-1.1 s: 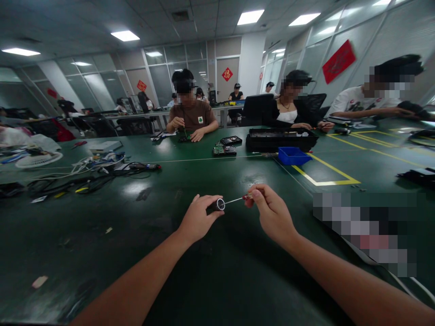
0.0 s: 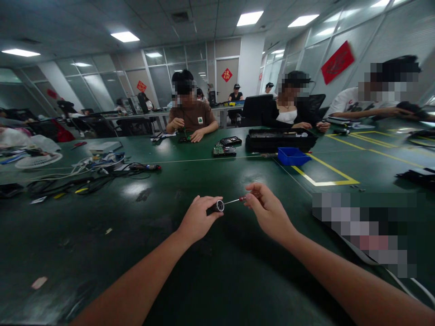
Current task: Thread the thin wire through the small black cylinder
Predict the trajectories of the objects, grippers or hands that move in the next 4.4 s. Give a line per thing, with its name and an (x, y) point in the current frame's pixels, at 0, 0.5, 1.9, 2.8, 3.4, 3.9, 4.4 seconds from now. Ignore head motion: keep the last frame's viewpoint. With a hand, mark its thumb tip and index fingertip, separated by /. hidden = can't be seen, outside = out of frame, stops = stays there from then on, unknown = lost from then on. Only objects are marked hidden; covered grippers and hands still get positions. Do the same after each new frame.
small black cylinder with silver rim: (217, 206) (219, 206) (218, 204) (217, 205) (215, 203) (245, 218) hidden
thin red-handled screwdriver: (240, 199) (242, 197) (240, 197) (240, 198) (248, 191) (261, 178) (260, 181)
left hand: (221, 212)/(224, 198) (221, 212)/(225, 197) (221, 211)/(223, 195) (220, 211)/(223, 196) (219, 208)/(220, 196) (253, 224)/(252, 215) (264, 216)/(262, 213)
right hand: (247, 193)/(243, 189) (251, 185)/(247, 191) (248, 190)/(243, 193) (247, 192)/(245, 191) (258, 182)/(253, 186) (278, 175)/(271, 175) (277, 177)/(269, 177)

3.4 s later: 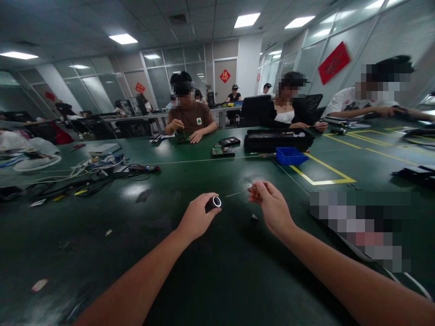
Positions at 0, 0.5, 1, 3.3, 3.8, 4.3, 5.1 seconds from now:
small black cylinder with silver rim: (214, 203) (244, 217) hidden hidden hidden (40, 228) (215, 203)
thin red-handled screwdriver: (246, 190) (259, 178) (258, 180) (251, 183) (251, 184) (249, 186) (246, 202)
left hand: (218, 208)/(219, 195) (252, 223)/(250, 214) (262, 215)/(261, 213) unknown
right hand: (256, 181)/(251, 186) (275, 175)/(268, 175) (274, 177)/(266, 176) (265, 178)/(259, 180) (265, 179)/(258, 180) (262, 180)/(255, 182) (252, 188)/(247, 194)

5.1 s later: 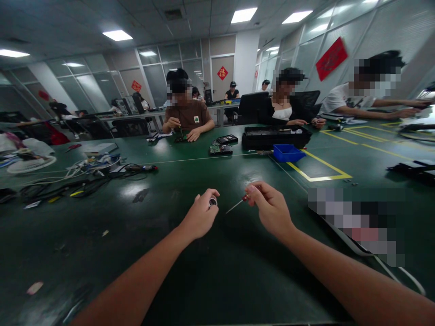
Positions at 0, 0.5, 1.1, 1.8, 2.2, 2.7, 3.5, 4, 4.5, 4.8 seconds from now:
thin red-handled screwdriver: (243, 200) (235, 197) (235, 197) (239, 193) (239, 194) (237, 197) (237, 192) stops
right hand: (248, 186)/(244, 192) (243, 192)/(237, 192) (241, 192)/(239, 195) (247, 182)/(242, 189) (246, 184)/(242, 189) (243, 191)/(239, 194) (245, 185)/(241, 187) stops

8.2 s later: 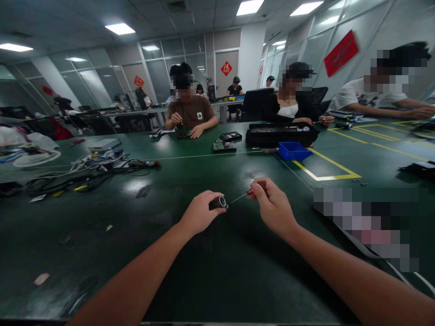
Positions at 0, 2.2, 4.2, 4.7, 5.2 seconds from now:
small black cylinder with silver rim: (219, 202) hidden hidden hidden (53, 212)

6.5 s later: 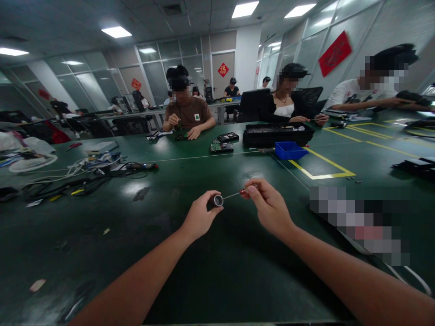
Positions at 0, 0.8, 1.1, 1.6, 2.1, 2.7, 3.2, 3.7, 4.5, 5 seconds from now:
right hand: (247, 187)/(243, 187) (245, 189)/(240, 195) (247, 185)/(243, 186) (251, 181)/(246, 186) (249, 184)/(245, 186) (245, 190)/(241, 192) (246, 188)/(239, 192) (249, 181)/(245, 187) (241, 190)/(241, 192) (246, 192)/(241, 192)

